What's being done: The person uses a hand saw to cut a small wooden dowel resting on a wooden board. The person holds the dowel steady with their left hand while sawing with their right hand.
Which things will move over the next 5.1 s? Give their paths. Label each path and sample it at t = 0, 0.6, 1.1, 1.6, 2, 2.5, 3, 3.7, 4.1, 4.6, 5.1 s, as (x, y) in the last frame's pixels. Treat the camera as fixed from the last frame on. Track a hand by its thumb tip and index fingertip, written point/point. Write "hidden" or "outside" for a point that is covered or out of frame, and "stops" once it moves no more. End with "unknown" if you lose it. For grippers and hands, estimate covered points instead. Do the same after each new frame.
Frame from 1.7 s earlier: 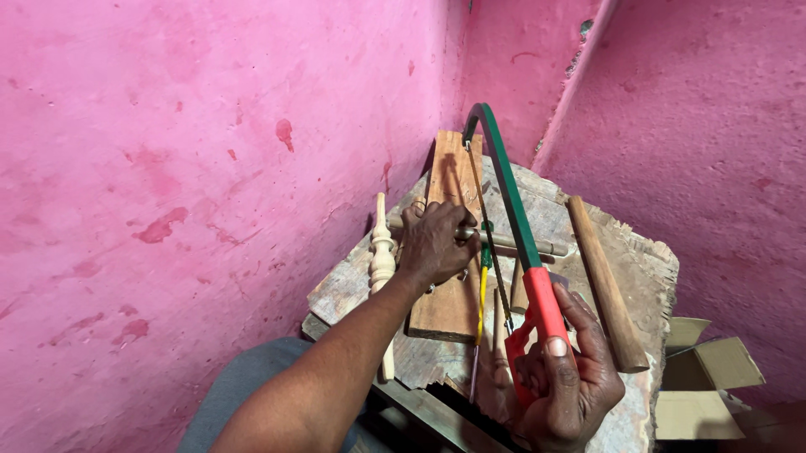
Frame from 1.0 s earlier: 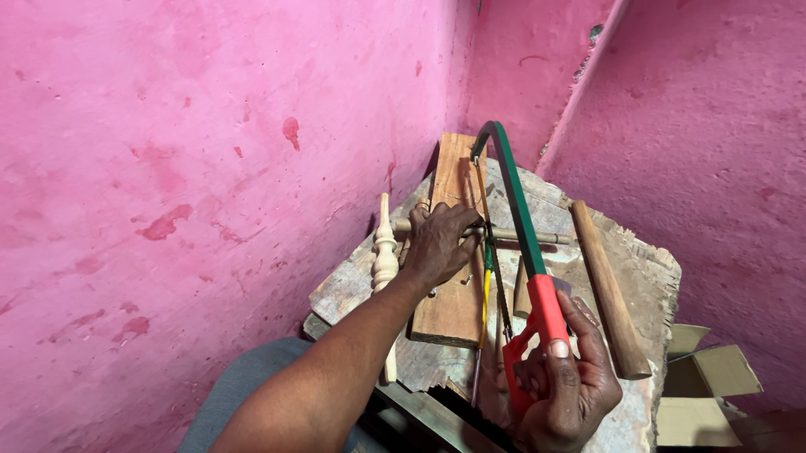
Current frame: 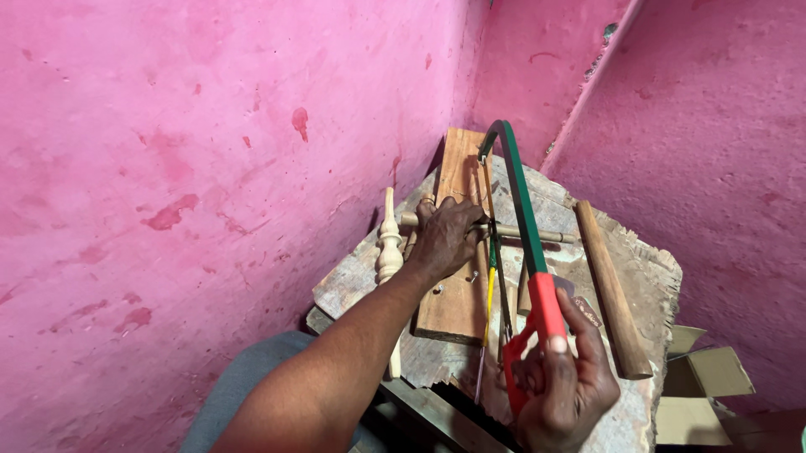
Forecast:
green hacksaw with red handle: (533, 248) (527, 223) (529, 246) (531, 239) (527, 221) (530, 247) (526, 217) (524, 211) (527, 232) (528, 210) (530, 218)
right hand: (561, 338)/(565, 295) (550, 299)/(549, 263) (552, 333)/(558, 293) (552, 322)/(558, 283) (547, 299)/(549, 263) (553, 331)/(558, 293) (546, 287)/(546, 253) (545, 277)/(545, 248) (549, 311)/(551, 276) (545, 278)/(544, 246) (551, 288)/(553, 256)

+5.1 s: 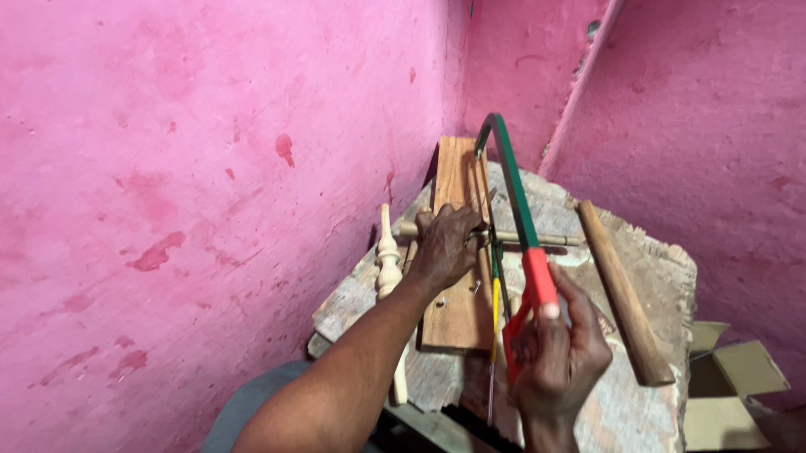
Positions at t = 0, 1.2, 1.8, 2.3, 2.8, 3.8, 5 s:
green hacksaw with red handle: (525, 226) (524, 221) (525, 222) (526, 233) (531, 245) (531, 238) (539, 250)
left hand: (470, 241)/(480, 229) (470, 245)/(478, 231) (469, 244)/(481, 227) (472, 246)/(480, 231) (472, 242)/(482, 225) (487, 250)/(481, 231) (486, 244)/(485, 232)
right hand: (552, 299)/(553, 264) (549, 295)/(548, 260) (552, 296)/(551, 258) (553, 315)/(554, 276) (562, 331)/(561, 291) (546, 326)/(557, 274) (552, 356)/(566, 287)

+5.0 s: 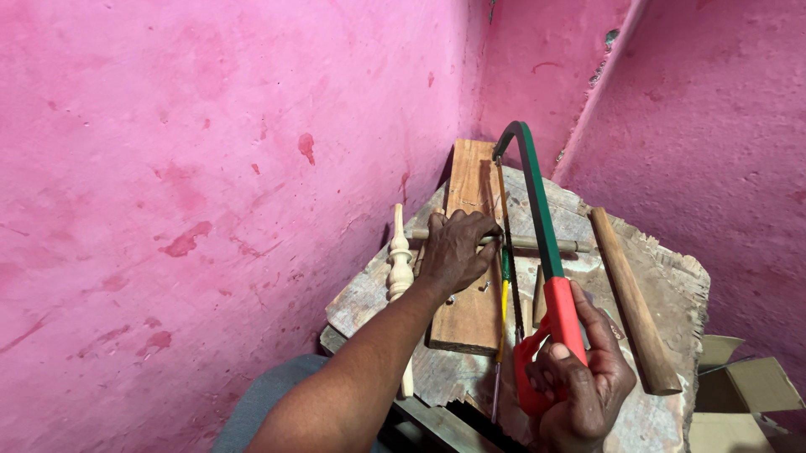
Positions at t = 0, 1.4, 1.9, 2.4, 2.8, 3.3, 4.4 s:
green hacksaw with red handle: (548, 252) (533, 227) (533, 222) (539, 243) (534, 213) (535, 234) (536, 232)
right hand: (557, 354)/(574, 290) (551, 301)/(556, 263) (548, 298)/(555, 260) (561, 331)/(568, 291) (551, 280)/(553, 245) (555, 312)/(559, 273) (556, 312)/(560, 272)

